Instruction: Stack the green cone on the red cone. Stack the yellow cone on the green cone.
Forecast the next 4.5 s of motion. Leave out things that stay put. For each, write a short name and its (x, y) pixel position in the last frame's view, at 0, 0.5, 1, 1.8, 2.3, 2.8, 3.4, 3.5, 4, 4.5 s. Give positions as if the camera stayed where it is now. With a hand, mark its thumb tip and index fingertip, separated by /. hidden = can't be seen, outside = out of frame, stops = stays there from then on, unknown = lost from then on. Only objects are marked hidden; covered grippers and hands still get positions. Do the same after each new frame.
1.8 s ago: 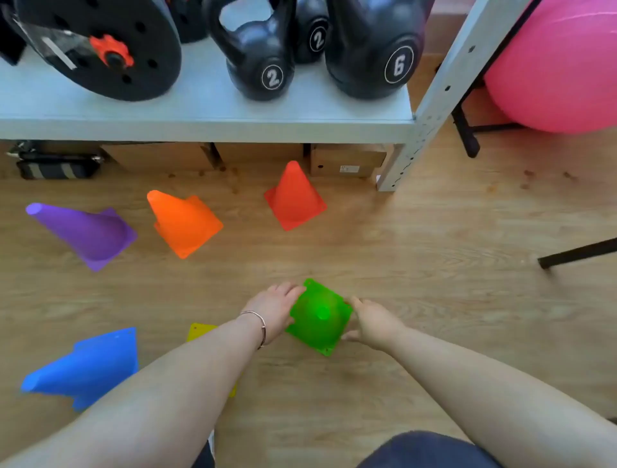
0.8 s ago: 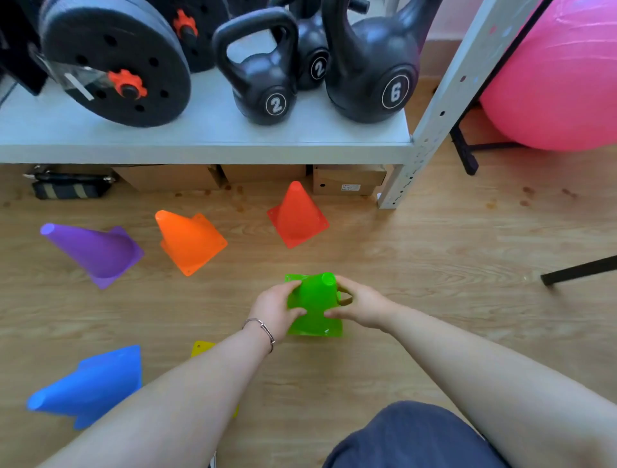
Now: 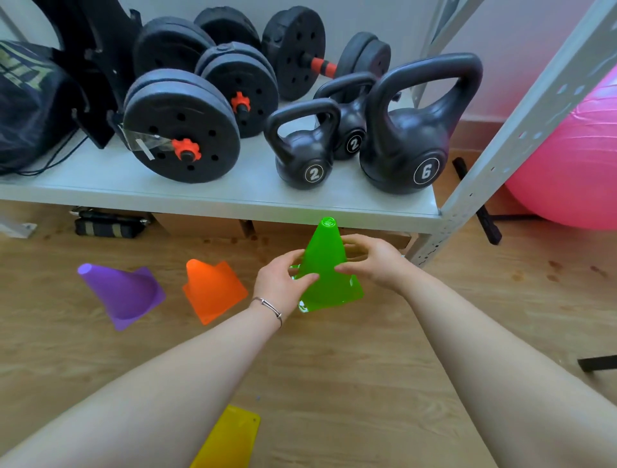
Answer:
green cone: (327, 267) (325, 250) (322, 262) (321, 266) (327, 296) (340, 339) (341, 339) (341, 336) (334, 344) (334, 344)
left hand: (317, 275)/(307, 249) (314, 257)/(304, 234) (311, 271)/(307, 248) (310, 278)/(306, 254) (311, 306)/(309, 280) (328, 354)/(324, 322) (332, 349)/(328, 318) (332, 346)/(327, 318) (320, 336)/(314, 302) (284, 315)/(269, 276)
right hand: (336, 271)/(334, 242) (334, 254)/(333, 221) (332, 267)/(331, 238) (331, 269)/(335, 241) (343, 302)/(340, 274) (352, 353)/(354, 322) (350, 350)/(353, 320) (350, 348)/(352, 317) (360, 352)/(361, 316) (350, 297)/(357, 267)

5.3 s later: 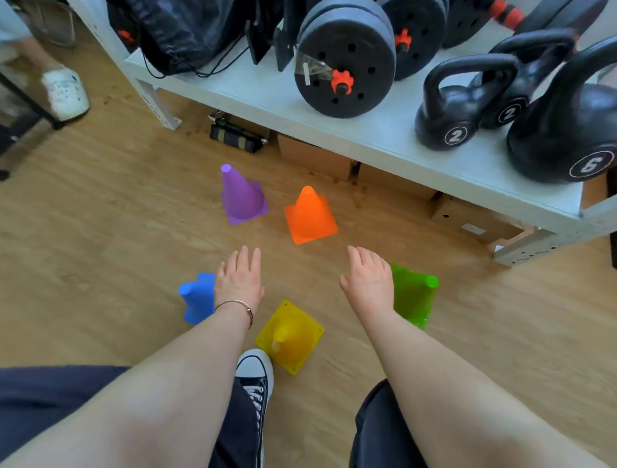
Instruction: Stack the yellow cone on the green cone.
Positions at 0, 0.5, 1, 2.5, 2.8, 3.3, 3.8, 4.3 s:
yellow cone: (288, 337) (288, 337) (293, 324) (418, 261) (418, 280) (407, 294) (403, 296) (394, 305)
left hand: (262, 287)/(254, 247) (261, 336)/(268, 302) (273, 332)/(279, 301) (411, 271)/(410, 239) (414, 291)/(415, 261) (406, 300)/(410, 275) (404, 299)/(409, 275) (399, 258)/(398, 225)
right hand: (343, 282)/(351, 256) (313, 323)/(310, 308) (302, 340)/(316, 319) (435, 272)/(446, 243) (433, 293)/(445, 265) (421, 310)/(432, 283) (422, 308)/(434, 284) (450, 276)/(480, 248)

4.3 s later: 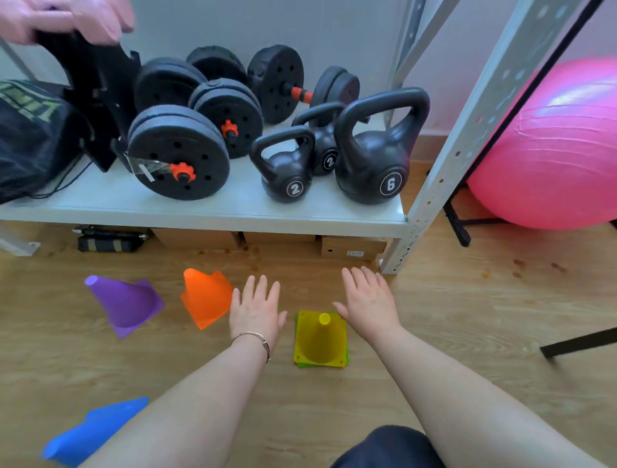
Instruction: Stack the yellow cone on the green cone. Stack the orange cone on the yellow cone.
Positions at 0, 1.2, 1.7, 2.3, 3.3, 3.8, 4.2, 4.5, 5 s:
orange cone: (206, 296) (206, 296) (206, 294) (211, 313) (313, 309) (321, 333) stops
left hand: (286, 306)/(276, 276) (183, 309)/(158, 290) (197, 306)/(183, 293) (202, 327)/(191, 306) (299, 317)/(295, 286) (311, 340)/(306, 312) (311, 346)/(307, 319) (309, 346)/(306, 320) (310, 341)/(301, 316)
right hand: (334, 305)/(348, 270) (222, 281)/(215, 258) (220, 286)/(211, 272) (223, 314)/(220, 289) (326, 314)/(328, 286) (332, 339)/(336, 314) (331, 347)/(336, 322) (330, 346)/(337, 323) (338, 336)/(340, 315)

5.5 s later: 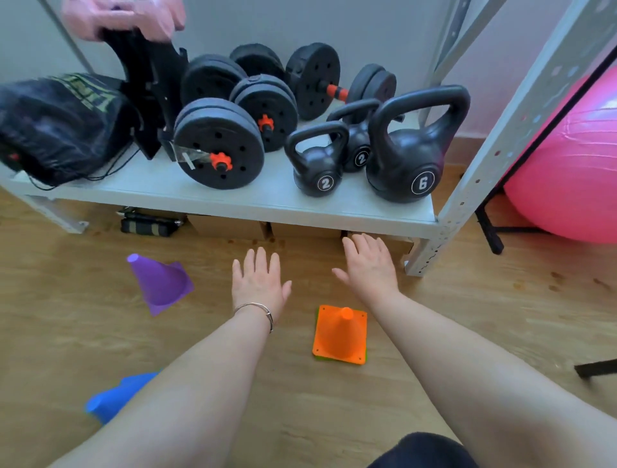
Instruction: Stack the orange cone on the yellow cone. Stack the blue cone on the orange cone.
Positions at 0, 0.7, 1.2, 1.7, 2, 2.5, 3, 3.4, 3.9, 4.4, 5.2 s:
blue cone: (118, 397) (118, 397) (118, 397) (118, 397) (126, 407) (154, 387) (222, 309) (302, 291) (341, 309) (345, 326) (341, 331)
left hand: (289, 277)/(273, 250) (125, 248)/(94, 213) (55, 336)/(30, 308) (68, 419)/(58, 386) (97, 420)/(105, 385) (130, 410)/(135, 376) (205, 323)/(208, 290) (284, 305)/(286, 267) (328, 322)/(330, 291) (335, 335)/(332, 306) (332, 341)/(329, 316)
right hand: (336, 273)/(349, 245) (199, 238)/(213, 208) (162, 312)/(167, 277) (144, 391)/(150, 364) (140, 416)/(150, 378) (153, 403)/(170, 361) (225, 325)/(238, 286) (308, 309)/(315, 268) (348, 326)/(355, 292) (351, 337)/(361, 310) (348, 341)/(358, 315)

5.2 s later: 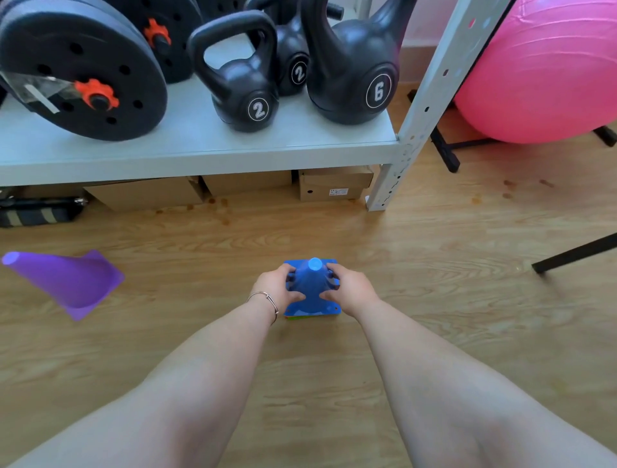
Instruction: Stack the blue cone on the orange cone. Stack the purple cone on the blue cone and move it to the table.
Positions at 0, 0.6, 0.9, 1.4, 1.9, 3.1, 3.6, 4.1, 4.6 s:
purple cone: (69, 281) (69, 281) (69, 281) (69, 281) (69, 281) (69, 281) (65, 283) (78, 283) (119, 281)
left hand: (304, 299)/(296, 273) (291, 279)/(279, 270) (282, 242)/(252, 211) (202, 194)/(153, 151) (136, 189)/(100, 142) (38, 295)/(16, 260) (63, 301)/(55, 288) (73, 300)/(68, 274) (117, 296)/(113, 269)
right hand: (322, 295)/(328, 265) (344, 273)/(348, 252) (342, 233)/(361, 196) (294, 183)/(316, 141) (216, 170)/(236, 127) (72, 280)/(80, 245) (78, 282)/(81, 258) (96, 281)/(91, 258) (125, 284)/(131, 262)

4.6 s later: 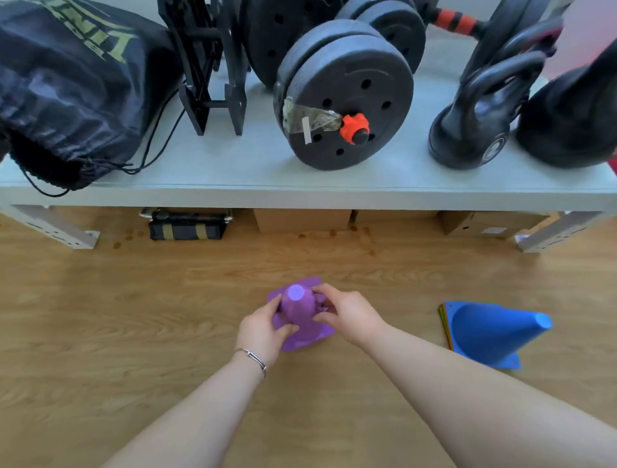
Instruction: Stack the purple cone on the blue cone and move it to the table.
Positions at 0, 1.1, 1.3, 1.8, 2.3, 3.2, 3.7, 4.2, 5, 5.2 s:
purple cone: (300, 313) (366, 318) (391, 305) (542, 288) (549, 323) (506, 337) (485, 334) (476, 337) outside outside
left hand: (297, 329)/(284, 298) (353, 335)/(346, 297) (375, 324)/(368, 282) (519, 311)/(516, 262) (529, 342)/(525, 300) (496, 354)/(479, 319) (460, 349)/(447, 333) (447, 350)/(452, 354) (606, 389)/(609, 387) outside
right hand: (315, 319)/(313, 294) (385, 333)/(379, 297) (410, 319)/(404, 282) (570, 309)/(554, 263) (571, 341)/(560, 301) (527, 352)/(516, 319) (519, 342)/(513, 335) (504, 331)/(498, 340) outside outside

